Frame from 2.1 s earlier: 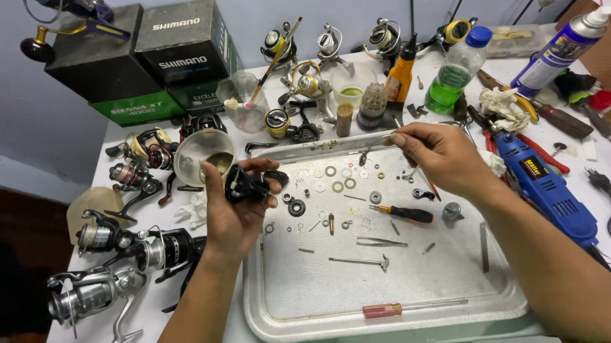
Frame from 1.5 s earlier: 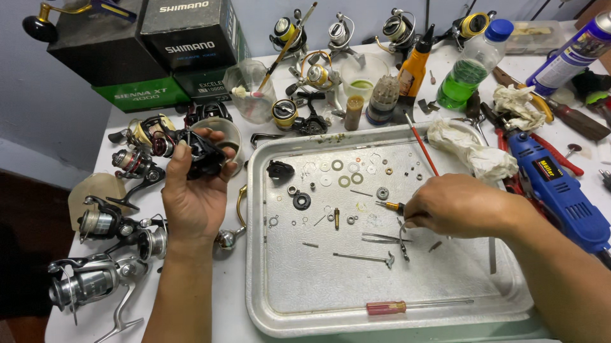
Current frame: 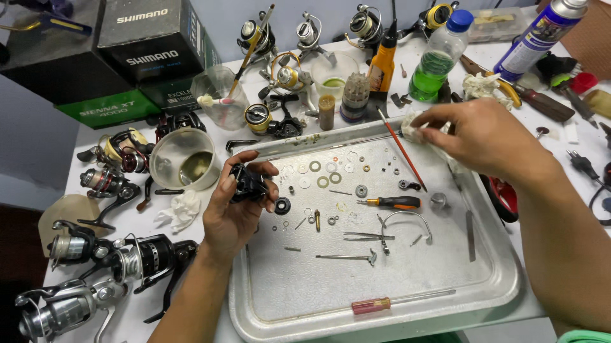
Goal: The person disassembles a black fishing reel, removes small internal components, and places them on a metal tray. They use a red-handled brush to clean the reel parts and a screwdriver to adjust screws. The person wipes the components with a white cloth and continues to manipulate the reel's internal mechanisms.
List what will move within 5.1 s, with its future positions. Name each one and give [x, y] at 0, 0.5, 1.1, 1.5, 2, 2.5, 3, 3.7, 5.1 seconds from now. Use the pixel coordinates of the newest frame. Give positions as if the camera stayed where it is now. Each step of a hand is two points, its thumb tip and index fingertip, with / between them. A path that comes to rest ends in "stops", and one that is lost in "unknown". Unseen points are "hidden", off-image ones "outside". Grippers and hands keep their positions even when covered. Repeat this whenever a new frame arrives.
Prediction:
black reel rotor: [247, 184] [253, 183] [255, 184] [257, 186] [263, 186] [278, 192] [283, 201] [319, 248] [315, 222]
stained white cloth: [422, 130] [455, 149] [432, 163] [399, 148] [417, 123] [432, 148] stops
small black bail arm: [410, 185] [410, 185] [410, 185] [410, 185] [410, 185] [406, 179] [403, 171] [356, 225] [353, 186]
left hand: [233, 180]/[255, 157] [239, 181]/[258, 157] [242, 184]/[259, 159] [244, 184]/[263, 155] [252, 188]/[265, 156] [285, 204]/[272, 165] [287, 208]/[287, 173] [331, 269]/[351, 220] [318, 222]/[321, 195]
right hand: [417, 138]/[412, 131] [443, 132]/[441, 128] [437, 140]/[436, 125] [414, 185]/[407, 177] [423, 173]/[414, 153] [408, 189]/[412, 175] [404, 183]/[400, 172] [364, 230]/[349, 209] [366, 195]/[355, 189]

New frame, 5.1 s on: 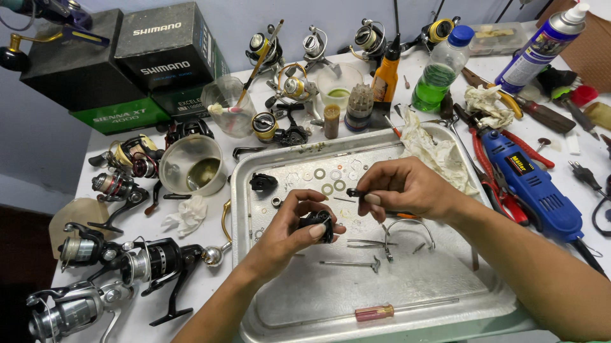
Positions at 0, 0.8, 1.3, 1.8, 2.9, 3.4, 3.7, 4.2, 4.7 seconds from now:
black reel rotor: [318, 227] [330, 230] [338, 231] [333, 231] [324, 234] [330, 245] [334, 250] [315, 233] [312, 231]
small black bail arm: [355, 192] [351, 192] [356, 207] [350, 200] [346, 196] [349, 191] [346, 193] [329, 184] [328, 185]
left hand: [321, 227]/[324, 201] [331, 206]/[344, 215] [342, 235]/[336, 206] [328, 208]/[346, 213] [320, 202]/[345, 226] [327, 239]/[352, 207] [329, 249]/[352, 200] [294, 223]/[335, 188] [287, 221]/[334, 192]
right hand: [368, 201]/[357, 195] [360, 196]/[347, 190] [364, 215]/[342, 207] [361, 207]/[346, 197] [355, 191]/[342, 186] [359, 183]/[357, 183] [356, 192]/[357, 193] [379, 160]/[377, 159] [408, 150]/[413, 143]

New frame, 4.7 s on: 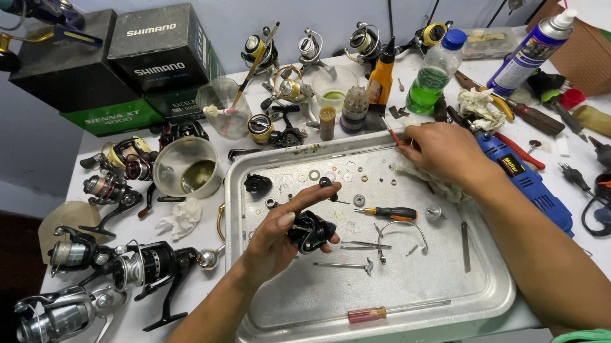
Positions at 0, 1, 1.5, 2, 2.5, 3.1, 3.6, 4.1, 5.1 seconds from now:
black reel rotor: [311, 232] [310, 238] [307, 237] [308, 237] [310, 241] [313, 244] stops
small black bail arm: [327, 186] [334, 197] [329, 195] [330, 197] [333, 202] stops
red-handled brush: [394, 136] [436, 108] [363, 78] [347, 77] [408, 117] [398, 132] [414, 148] [414, 183] [424, 170]
left hand: [287, 222]/[333, 193] [288, 228]/[339, 206] [282, 229]/[336, 203] [284, 233]/[336, 204] [287, 234]/[341, 210] [291, 236]/[344, 213] stops
right hand: [405, 151]/[409, 144] [432, 112]/[448, 80] [345, 92]/[342, 89] [335, 91]/[334, 93] [390, 134]/[383, 138] [376, 151]/[371, 155] [383, 167]/[374, 169] [383, 192]/[369, 185] [394, 181]/[382, 176]

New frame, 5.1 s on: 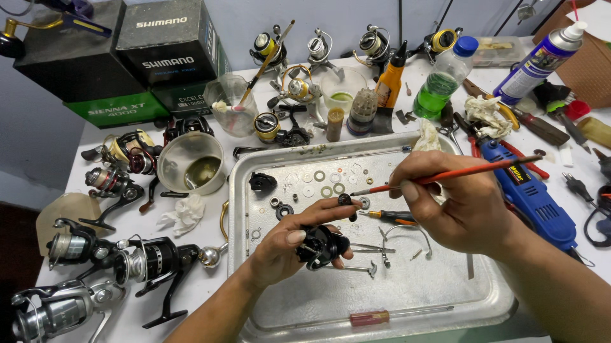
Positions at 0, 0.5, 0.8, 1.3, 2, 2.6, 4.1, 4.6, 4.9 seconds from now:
black reel rotor: [323, 247] [323, 248] [318, 247] [315, 247] [315, 247] [314, 246] [305, 232] stops
stained white cloth: [428, 139] [428, 139] [428, 139] [428, 139] [428, 139] [428, 139] [428, 139] [428, 139] [442, 169]
small black bail arm: [347, 203] [348, 205] [345, 202] [342, 201] [342, 202] [341, 201] [325, 186] stops
red-handled brush: [444, 175] [430, 170] [445, 165] [422, 161] [430, 161] [465, 146] [403, 165] stops
orange and black screwdriver: [391, 216] [391, 216] [391, 216] [391, 216] [391, 216] [391, 216] [393, 194] [462, 165] [462, 175]
left hand: [301, 239]/[352, 213] [302, 240]/[353, 214] [293, 235]/[351, 212] [286, 234]/[350, 210] [285, 234]/[349, 212] [286, 237]/[346, 209] [272, 228]/[333, 191] [282, 227]/[336, 195] [284, 227]/[336, 193]
right hand: [408, 185]/[395, 180] [394, 183]/[386, 179] [413, 174]/[396, 168] [418, 167]/[401, 168] [426, 166]/[409, 167] [443, 151]/[423, 144] [399, 200]/[390, 196] [444, 185]/[449, 162] [460, 188]/[468, 185]

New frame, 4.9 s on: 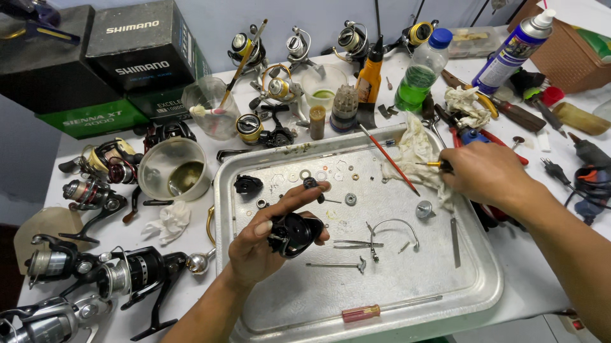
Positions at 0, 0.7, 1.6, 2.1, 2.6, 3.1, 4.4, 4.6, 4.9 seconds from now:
black reel rotor: [294, 234] [272, 229] [271, 229] [268, 228] [267, 228] [267, 229] [270, 227] [268, 225] [272, 228]
stained white cloth: [418, 162] [310, 228] [306, 217] [307, 221] [309, 224] [311, 223] [426, 173] [413, 182] [413, 182]
small black bail arm: [312, 186] [285, 176] [284, 175] [282, 175] [283, 176] [284, 176] [286, 174] [283, 173] [289, 177]
orange and black screwdriver: [445, 166] [351, 214] [361, 212] [345, 208] [353, 209] [354, 211] [477, 153] [436, 144] [372, 123]
left hand: [268, 229]/[320, 191] [237, 222]/[292, 176] [236, 222]/[292, 180] [230, 221]/[290, 179] [229, 221]/[290, 178] [230, 222]/[290, 181] [234, 219]/[292, 178] [231, 218]/[289, 177] [236, 219]/[294, 181]
right hand: [445, 179]/[452, 175] [336, 228]/[335, 220] [345, 221]/[346, 216] [342, 215]/[335, 202] [344, 216]/[335, 205] [353, 203]/[343, 202] [452, 162]/[456, 136] [417, 155]/[415, 148] [369, 137]/[370, 117]

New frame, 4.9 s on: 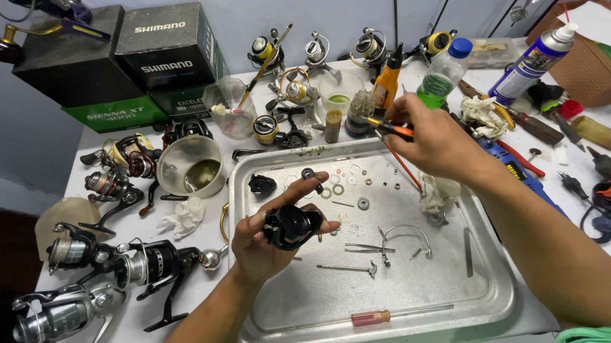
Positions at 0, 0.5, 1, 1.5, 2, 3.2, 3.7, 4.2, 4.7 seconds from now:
black reel rotor: [292, 227] [297, 230] [299, 231] [298, 233] [306, 242] [309, 241] stops
small black bail arm: [310, 177] [317, 182] [317, 182] [319, 187] [333, 199] stops
orange and black screwdriver: [392, 128] [360, 104] [355, 102] [371, 118] [384, 180] stops
left hand: [258, 216]/[315, 182] [266, 219]/[321, 187] [269, 222]/[324, 190] [266, 223]/[326, 195] [278, 231]/[338, 211] stops
right hand: [388, 141]/[390, 122] [346, 112]/[345, 106] [344, 113]/[340, 106] [370, 115]/[363, 119] [383, 191]/[368, 178] [384, 190]/[371, 175] [386, 189]/[374, 176] stops

